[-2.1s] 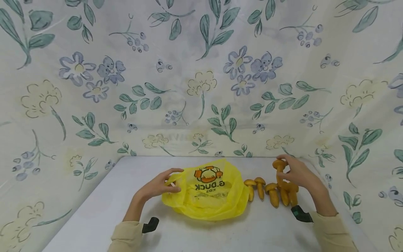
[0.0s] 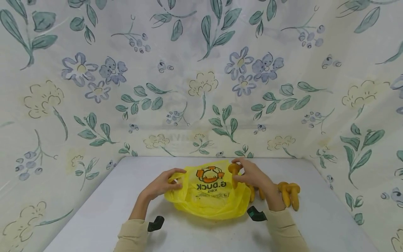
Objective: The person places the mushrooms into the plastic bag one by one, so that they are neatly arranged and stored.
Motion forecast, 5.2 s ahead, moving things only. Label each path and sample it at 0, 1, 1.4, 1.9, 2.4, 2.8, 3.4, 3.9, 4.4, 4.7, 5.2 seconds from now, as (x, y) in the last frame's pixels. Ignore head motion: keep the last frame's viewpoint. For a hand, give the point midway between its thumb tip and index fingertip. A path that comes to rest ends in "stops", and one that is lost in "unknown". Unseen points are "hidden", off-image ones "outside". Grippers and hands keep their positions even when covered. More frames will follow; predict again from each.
orange-brown mushroom: (235, 173) (212, 177) (202, 182) (199, 186) (199, 189) (196, 192) stops
right hand: (222, 169) (198, 173) (190, 179) (186, 182) (187, 184) (186, 183) (194, 178) (211, 176) (230, 177) (240, 178) (254, 178)

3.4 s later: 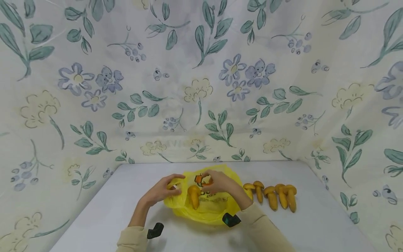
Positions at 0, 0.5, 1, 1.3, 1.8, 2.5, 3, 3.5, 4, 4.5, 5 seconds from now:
right hand: (192, 183) (208, 180) (228, 181) (237, 181) (251, 181) (269, 179) (277, 181) (277, 184) (275, 188) (275, 190) (276, 191)

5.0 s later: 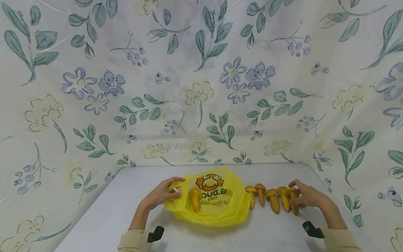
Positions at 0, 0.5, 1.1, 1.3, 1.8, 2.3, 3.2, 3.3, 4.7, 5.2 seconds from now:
orange-brown mushroom: (294, 200) (294, 200) (296, 198) (296, 196) (295, 195) (293, 194) (289, 188) (288, 186) (260, 181) (249, 181)
right hand: (278, 193) (278, 193) (280, 191) (280, 191) (279, 189) (277, 188) (273, 183) (272, 181) (246, 175) (234, 175)

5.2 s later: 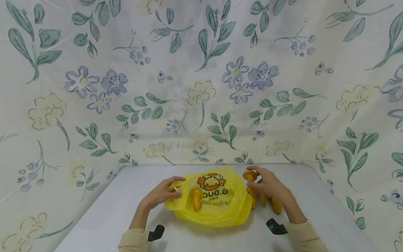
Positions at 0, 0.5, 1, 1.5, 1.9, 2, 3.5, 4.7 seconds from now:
orange-brown mushroom: (251, 181) (242, 183) (235, 184) (228, 184) (224, 185) (222, 185) (207, 194) (204, 199)
right hand: (236, 175) (227, 177) (221, 178) (214, 179) (210, 179) (208, 179) (194, 189) (193, 191)

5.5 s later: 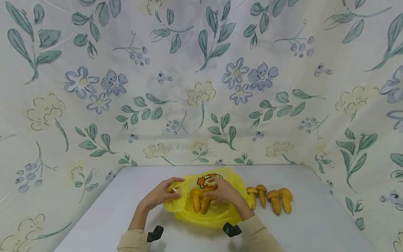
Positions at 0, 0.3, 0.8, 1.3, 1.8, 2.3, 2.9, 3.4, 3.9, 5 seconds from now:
right hand: (196, 186) (198, 187) (206, 184) (215, 182) (222, 181) (234, 183) (244, 183) (248, 182) (253, 181) (262, 179)

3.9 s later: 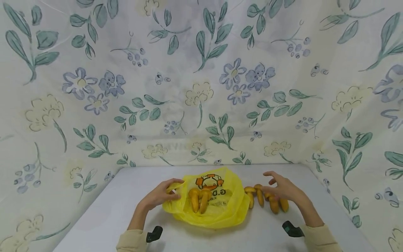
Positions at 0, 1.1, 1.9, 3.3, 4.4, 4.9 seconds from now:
right hand: (251, 181) (260, 178) (266, 181) (268, 187) (266, 192) (266, 193)

